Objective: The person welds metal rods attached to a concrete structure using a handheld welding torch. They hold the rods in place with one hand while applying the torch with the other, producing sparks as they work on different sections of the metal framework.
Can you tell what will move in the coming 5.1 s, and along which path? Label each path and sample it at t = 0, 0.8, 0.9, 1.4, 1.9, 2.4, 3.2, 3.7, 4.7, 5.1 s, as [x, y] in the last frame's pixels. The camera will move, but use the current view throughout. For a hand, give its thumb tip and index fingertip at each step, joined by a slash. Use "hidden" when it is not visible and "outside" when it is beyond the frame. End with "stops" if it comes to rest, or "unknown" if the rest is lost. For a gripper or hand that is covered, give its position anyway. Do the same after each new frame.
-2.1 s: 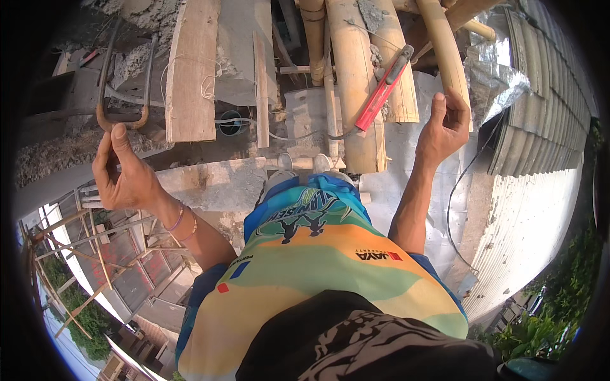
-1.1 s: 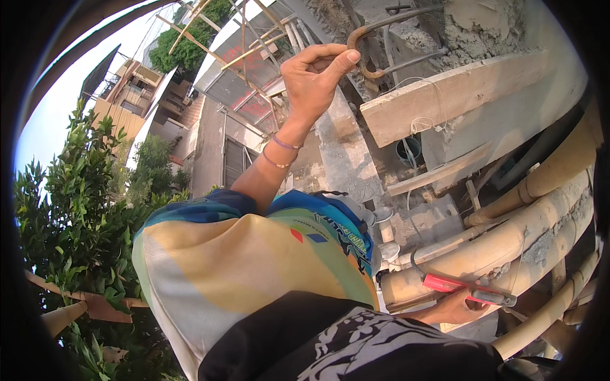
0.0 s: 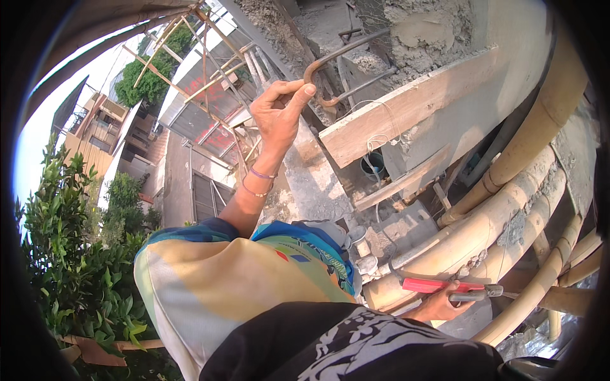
red and black welding electrode holder: [453, 289] [469, 264] [469, 263] [455, 221] [442, 96] [430, 86] [431, 88] [430, 86] [441, 251] [445, 229]
left hand: [311, 88]/[306, 84] [325, 96]/[317, 90] [326, 96]/[318, 88] [331, 93]/[323, 87] [337, 99]/[325, 95] [341, 103]/[327, 95] [340, 104]/[325, 95] [341, 104]/[326, 95] [335, 94]/[323, 80] [331, 93]/[321, 79]
right hand: [459, 283]/[475, 293] [465, 240]/[496, 248] [465, 239]/[497, 247] [442, 208]/[483, 198] [422, 124]/[448, 84] [417, 108]/[437, 68] [416, 108]/[440, 72] [416, 106]/[440, 71] [482, 341]/[512, 234] [467, 264]/[466, 205]

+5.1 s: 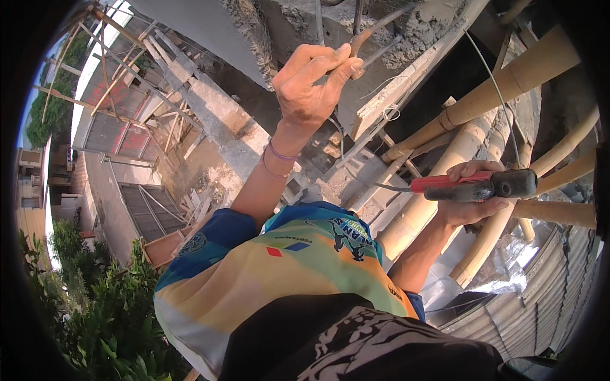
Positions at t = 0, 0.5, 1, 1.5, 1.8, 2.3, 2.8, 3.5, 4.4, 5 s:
red and black welding electrode holder: [475, 186] [475, 180] [470, 169] [457, 201] [450, 197] [445, 194] [445, 194] [465, 194] [450, 44] [449, 43]
left hand: [359, 65]/[349, 49] [352, 63]/[344, 50] [349, 62]/[339, 49] [321, 60]/[309, 49] [311, 62]/[300, 51] [311, 62]/[298, 53] [308, 63]/[297, 53] [324, 64]/[313, 56] [361, 68]/[353, 59] [364, 69]/[351, 57]
right hand: [507, 210]/[480, 164] [505, 199]/[474, 154] [502, 184]/[471, 147] [488, 219]/[473, 189] [481, 211]/[467, 187] [479, 211]/[466, 186] [478, 208]/[465, 185] [493, 209]/[480, 183] [440, 38]/[439, 10] [442, 38]/[440, 10]

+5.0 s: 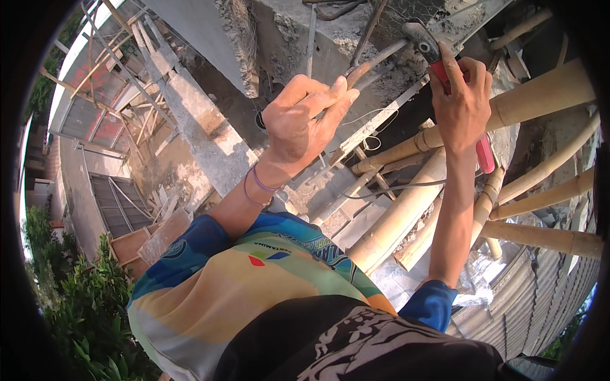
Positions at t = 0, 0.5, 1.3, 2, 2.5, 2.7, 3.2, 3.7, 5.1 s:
red and black welding electrode holder: [442, 78] [487, 95] [438, 85] [466, 209] [456, 168] [456, 169] [455, 165] [445, 156] [448, 166]
left hand: [353, 99]/[343, 87] [350, 98]/[340, 91] [343, 93]/[334, 90] [349, 94]/[305, 55] [351, 96]/[273, 37] [352, 95]/[272, 36] [354, 97]/[264, 36] stops
right hand: [435, 71]/[441, 44] [457, 91]/[488, 72] [428, 75]/[435, 49] [497, 232]/[477, 181] [482, 181]/[460, 142] [483, 181]/[461, 141] [480, 176]/[459, 139] [454, 164]/[451, 140] [459, 170]/[449, 142]

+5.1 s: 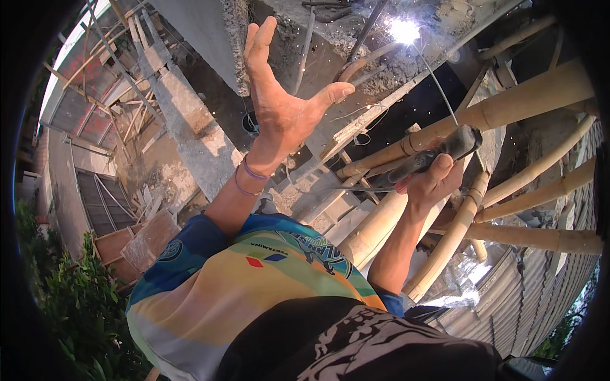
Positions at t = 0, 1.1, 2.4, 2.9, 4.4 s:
right hand: [447, 161]/[436, 139] [449, 156]/[436, 138] [449, 151]/[436, 134] [448, 148]/[438, 130] [438, 158]/[427, 136]

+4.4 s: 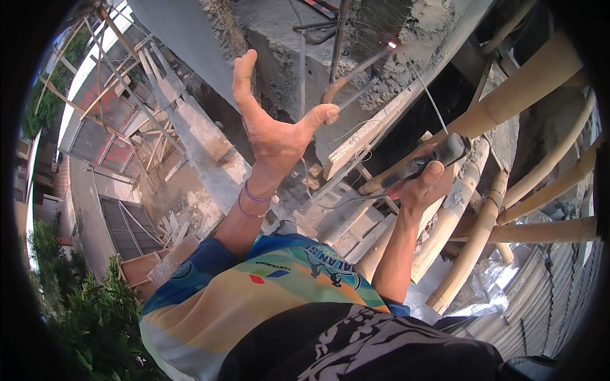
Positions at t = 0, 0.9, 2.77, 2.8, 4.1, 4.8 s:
red and black welding electrode holder: [429, 163] [423, 150] [423, 154] [423, 153] [416, 142] [427, 150]
left hand: [334, 111]/[248, 58] [337, 113]/[247, 57] [331, 117]/[235, 64] [331, 117]/[235, 64] [331, 109]/[241, 54] [334, 110]/[240, 54]
right hand: [437, 165]/[428, 144] [430, 152]/[419, 137] [422, 157]/[418, 139] [423, 156]/[418, 138] [420, 139]/[417, 127] [435, 155]/[421, 138]

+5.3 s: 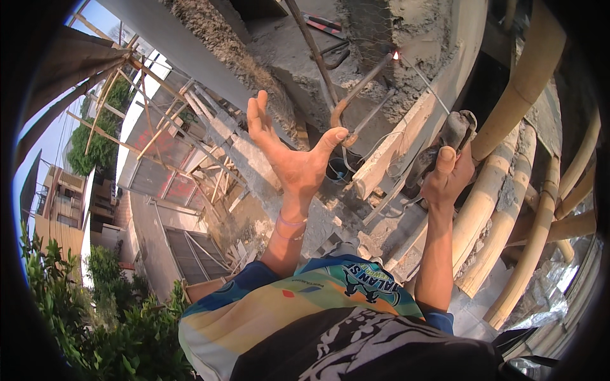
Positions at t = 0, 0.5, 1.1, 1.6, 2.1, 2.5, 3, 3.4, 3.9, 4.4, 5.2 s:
red and black welding electrode holder: [445, 145] [444, 143] [462, 202] [456, 171] [448, 152] [447, 151] [448, 151] [447, 150] [461, 161] [447, 151] [441, 147]
right hand: [443, 145]/[444, 127] [443, 142]/[443, 126] [485, 209]/[457, 181] [478, 168]/[456, 150] [464, 143]/[446, 132] [463, 142]/[447, 132] [463, 141]/[446, 132] [461, 138]/[446, 130] [479, 165]/[451, 144] [463, 142]/[445, 134] [455, 134]/[442, 126]

